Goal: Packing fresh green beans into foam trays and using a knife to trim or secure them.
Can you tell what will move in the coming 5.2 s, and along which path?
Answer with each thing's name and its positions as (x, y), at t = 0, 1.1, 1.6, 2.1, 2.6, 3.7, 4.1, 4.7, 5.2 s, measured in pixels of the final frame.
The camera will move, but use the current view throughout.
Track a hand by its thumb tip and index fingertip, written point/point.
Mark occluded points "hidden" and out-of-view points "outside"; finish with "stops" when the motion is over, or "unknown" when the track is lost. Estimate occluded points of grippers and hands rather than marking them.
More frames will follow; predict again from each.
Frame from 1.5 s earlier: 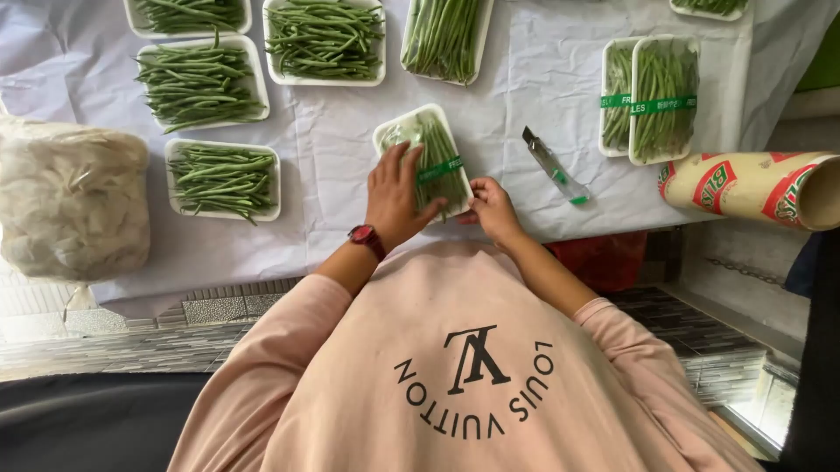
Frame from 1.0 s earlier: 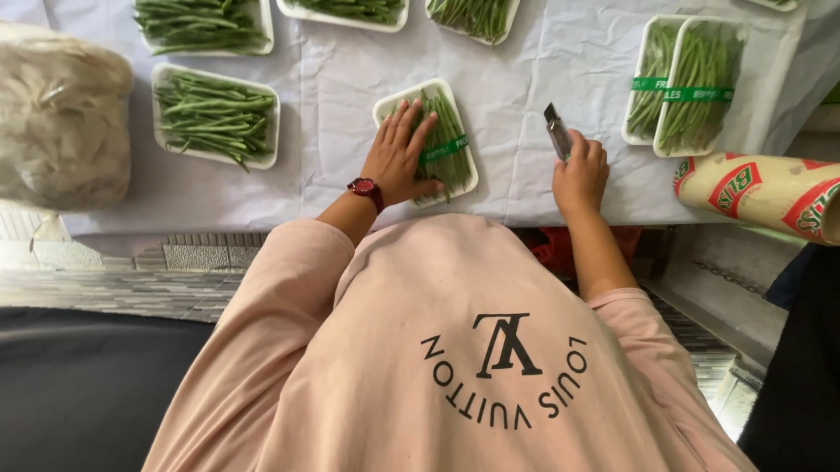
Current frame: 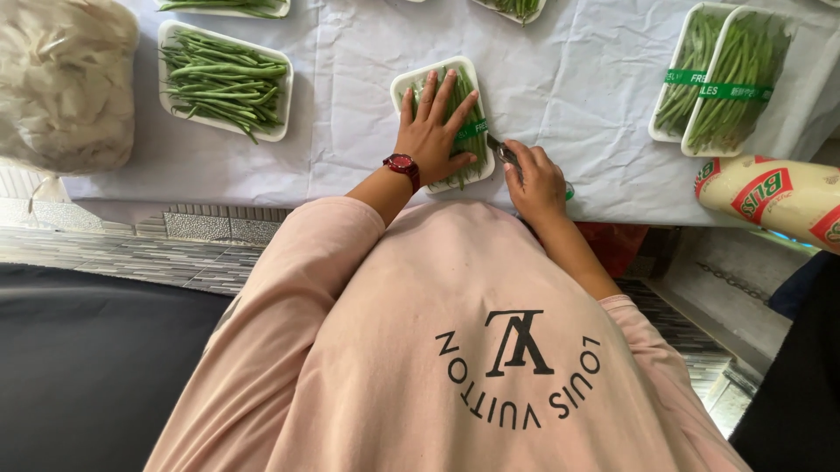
white foam tray: (444, 125) (445, 124) (446, 131) (445, 131) (443, 132) (443, 134) (446, 135) (446, 165) (440, 169)
bunch of green beans: (449, 125) (451, 124) (455, 133) (453, 131) (451, 132) (451, 135) (455, 137) (448, 170) (441, 173)
green and clear utility knife: (528, 168) (636, 98) (596, 112) stops
cling wrap with green tape: (469, 131) (471, 129) (467, 131) (464, 133) (461, 136) (462, 137) (462, 137) (431, 161) (429, 163)
left hand: (473, 158)/(476, 93) (465, 166)/(477, 95) (474, 165)/(462, 97) (464, 173)/(461, 95) (462, 176)/(461, 96) (459, 179)/(461, 97) (462, 177)/(463, 99) (445, 158)/(449, 133) (437, 171)/(431, 142)
right hand: (509, 166)/(507, 141) (622, 85)/(642, 54) (542, 127)/(550, 97) (487, 144)/(485, 120) (480, 117)/(481, 121) (484, 119)/(487, 119) (485, 117)/(486, 119) (476, 136)/(461, 129) (433, 147)/(439, 138)

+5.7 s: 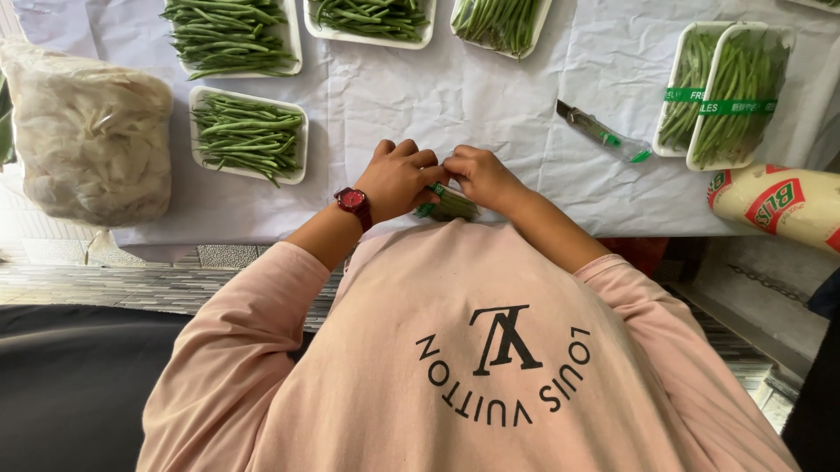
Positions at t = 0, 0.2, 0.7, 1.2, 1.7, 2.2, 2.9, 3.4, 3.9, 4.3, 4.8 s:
white foam tray: (441, 201) (444, 201) (408, 201) (402, 204) (408, 204) (419, 203) (435, 203) (417, 190) (407, 162) (407, 162) (408, 172)
bunch of green beans: (444, 203) (446, 204) (408, 204) (402, 205) (408, 206) (420, 205) (436, 206) (418, 191) (420, 155) (421, 156) (421, 162)
cling wrap with green tape: (430, 201) (433, 199) (409, 202) (406, 202) (414, 201) (421, 204) (427, 203) (418, 198) (427, 185) (425, 183) (429, 195)
left hand: (437, 201)/(437, 180) (441, 200)/(437, 177) (413, 186)/(404, 173) (404, 175)/(401, 172) (412, 177)/(413, 172) (429, 172)/(432, 167) (441, 200)/(433, 180) (421, 169)/(416, 153) (427, 171)/(429, 154) (429, 165)/(411, 160) (430, 188)/(419, 180)
right hand: (453, 171)/(449, 181) (462, 173)/(462, 188) (516, 173)/(507, 166) (428, 174)/(416, 170) (430, 177)/(431, 174) (455, 188)/(455, 193) (487, 215)/(479, 203) (485, 161)/(485, 167) (460, 165)/(448, 154) (454, 163)/(450, 152) (455, 166)/(454, 166)

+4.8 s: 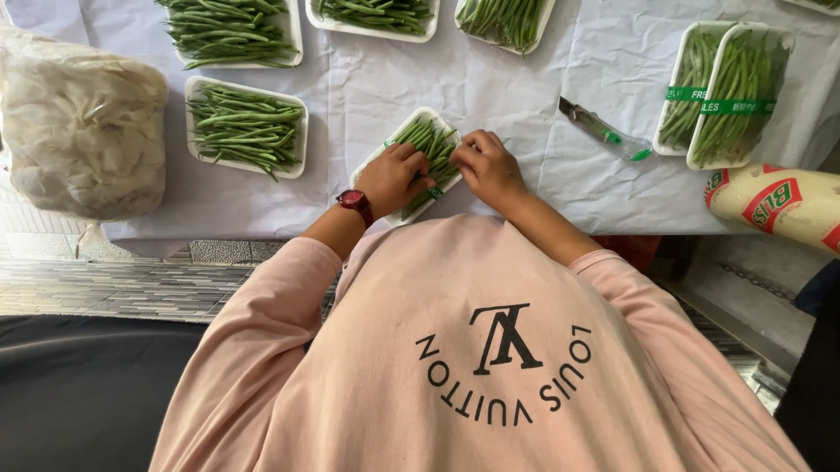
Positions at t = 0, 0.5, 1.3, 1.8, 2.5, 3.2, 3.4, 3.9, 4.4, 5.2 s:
white foam tray: (409, 165) (409, 168) (436, 165) (433, 157) (438, 156) (440, 157) (437, 156) (451, 155) (457, 158) (442, 151)
bunch of green beans: (423, 156) (421, 157) (443, 160) (439, 147) (444, 147) (442, 150) (443, 149) (452, 154) (457, 157) (442, 151)
green and clear utility knife: (605, 130) (605, 130) (605, 130) (580, 141) (514, 194) (538, 186) (558, 158) (564, 142) stops
cling wrap with green tape: (430, 189) (430, 192) (443, 195) (455, 171) (456, 176) (459, 173) (457, 176) (442, 165) (397, 157) (377, 150)
left hand: (432, 183)/(420, 174) (437, 187)/(426, 184) (446, 211)/(444, 189) (454, 177)/(447, 168) (464, 167)/(455, 171) (461, 167)/(453, 172) (458, 173)/(448, 173) (444, 159)/(448, 165) (389, 149)/(379, 150) (392, 148)/(387, 147)
right hand: (457, 160)/(455, 160) (447, 181)/(448, 177) (553, 134)/(551, 134) (574, 159)/(581, 131) (503, 200)/(508, 180) (519, 193)/(533, 173) (537, 166)/(557, 145) (495, 169)/(494, 174) (510, 165)/(508, 161) (509, 109)/(499, 118)

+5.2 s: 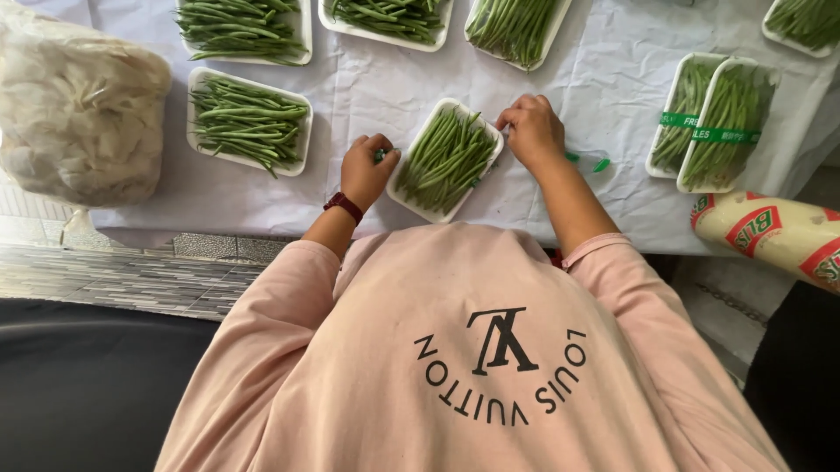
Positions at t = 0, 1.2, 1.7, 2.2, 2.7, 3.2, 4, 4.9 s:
white foam tray: (445, 160) (454, 156) (467, 149) (475, 152) (483, 144) (450, 129) (403, 127) (403, 127)
bunch of green beans: (445, 160) (454, 157) (468, 149) (478, 152) (486, 143) (450, 129) (404, 128) (404, 128)
cling wrap with green tape: (381, 155) (386, 140) (368, 161) (390, 168) (397, 159) (343, 133) (251, 256) hidden
left hand: (396, 154)/(391, 153) (401, 160)/(393, 146) (385, 184)/(376, 163) (393, 155)/(390, 157) (419, 164)/(409, 175) (349, 119)/(354, 129) (238, 243)/(251, 242) (376, 166)/(373, 158)
right hand: (512, 123)/(502, 132) (506, 125)/(496, 123) (527, 122)/(517, 120) (534, 126)/(524, 124) (541, 122)/(534, 119) (510, 151)/(503, 145) (475, 169)/(471, 164) (606, 91)/(621, 56)

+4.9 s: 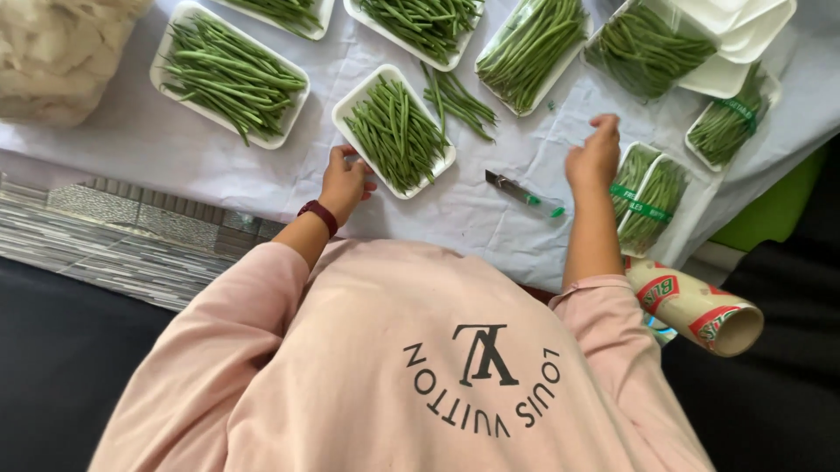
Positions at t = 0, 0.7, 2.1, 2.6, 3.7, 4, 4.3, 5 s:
white foam tray: (394, 131) (404, 144) (420, 145) stops
bunch of green beans: (395, 132) (404, 145) (416, 148) (411, 154) (417, 143) (414, 137) (418, 152) (424, 159)
left hand: (358, 161)/(354, 153) (370, 165)/(362, 161) (419, 143)/(393, 153) (417, 123)/(401, 144) (427, 128)/(438, 144) (437, 131)/(434, 137) (444, 137)/(444, 143) (452, 134)/(432, 147)
right hand: (576, 151)/(595, 126) (452, 119)/(462, 102) (416, 146)/(442, 142) (403, 149)/(421, 141) (416, 132)/(431, 134) (414, 128)/(427, 121) (417, 142)/(428, 133) (410, 158)/(426, 145)

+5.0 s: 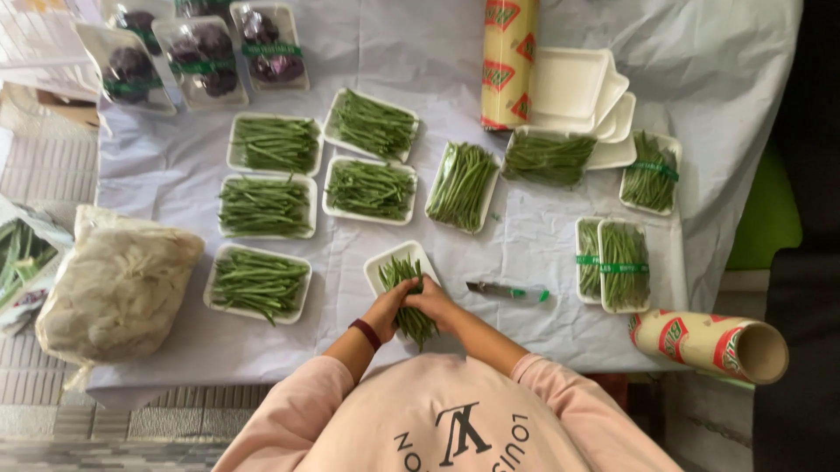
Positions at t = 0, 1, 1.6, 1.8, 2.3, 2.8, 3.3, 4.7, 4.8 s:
bunch of green beans: (408, 299) (446, 282) (429, 267) (417, 271) (412, 278) (415, 285) stops
left hand: (420, 274)/(414, 287) (413, 270)/(408, 278) (402, 307)/(387, 296) (403, 307)/(390, 298) (415, 281)/(418, 294) (404, 296)/(399, 292) (402, 294)/(397, 299) (396, 286)/(386, 290) (398, 286)/(388, 290)
right hand: (396, 303)/(408, 288) (431, 288)/(434, 270) (422, 283)/(434, 253) (414, 289)/(423, 252) (419, 307)/(423, 251) (437, 279)/(426, 263) (439, 272)/(434, 264) (430, 262)/(420, 254) (439, 256)/(432, 253)

